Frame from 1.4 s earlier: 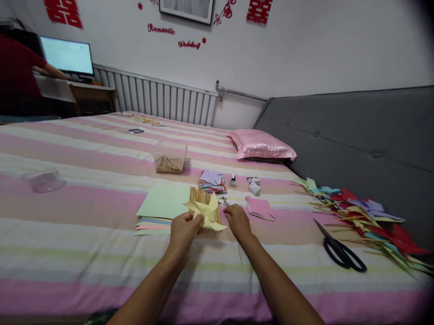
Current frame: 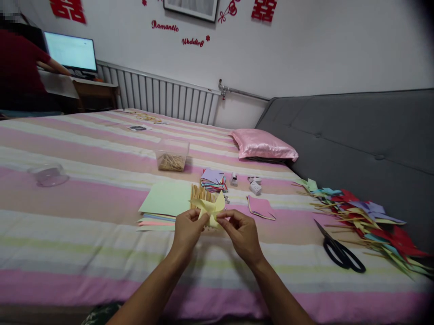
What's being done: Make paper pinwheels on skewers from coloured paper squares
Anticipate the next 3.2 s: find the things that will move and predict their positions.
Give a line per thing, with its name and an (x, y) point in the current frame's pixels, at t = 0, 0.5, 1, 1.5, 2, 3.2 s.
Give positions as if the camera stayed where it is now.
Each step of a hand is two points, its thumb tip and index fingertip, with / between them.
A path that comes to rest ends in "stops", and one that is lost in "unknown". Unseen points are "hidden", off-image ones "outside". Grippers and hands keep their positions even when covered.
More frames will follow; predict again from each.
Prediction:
yellow paper pinwheel: (211, 209) (212, 213) (213, 211) (217, 212) (218, 216) (219, 219)
left hand: (211, 215)/(210, 218) (217, 216)/(213, 223) (217, 217)/(213, 224) (217, 217)/(214, 225) (218, 217)/(218, 222) (219, 221)/(219, 222)
right hand: (219, 219)/(217, 219) (218, 221)/(215, 219) (219, 219)/(218, 222) (219, 217)/(228, 202) (219, 218)/(217, 212) (219, 219)/(216, 216)

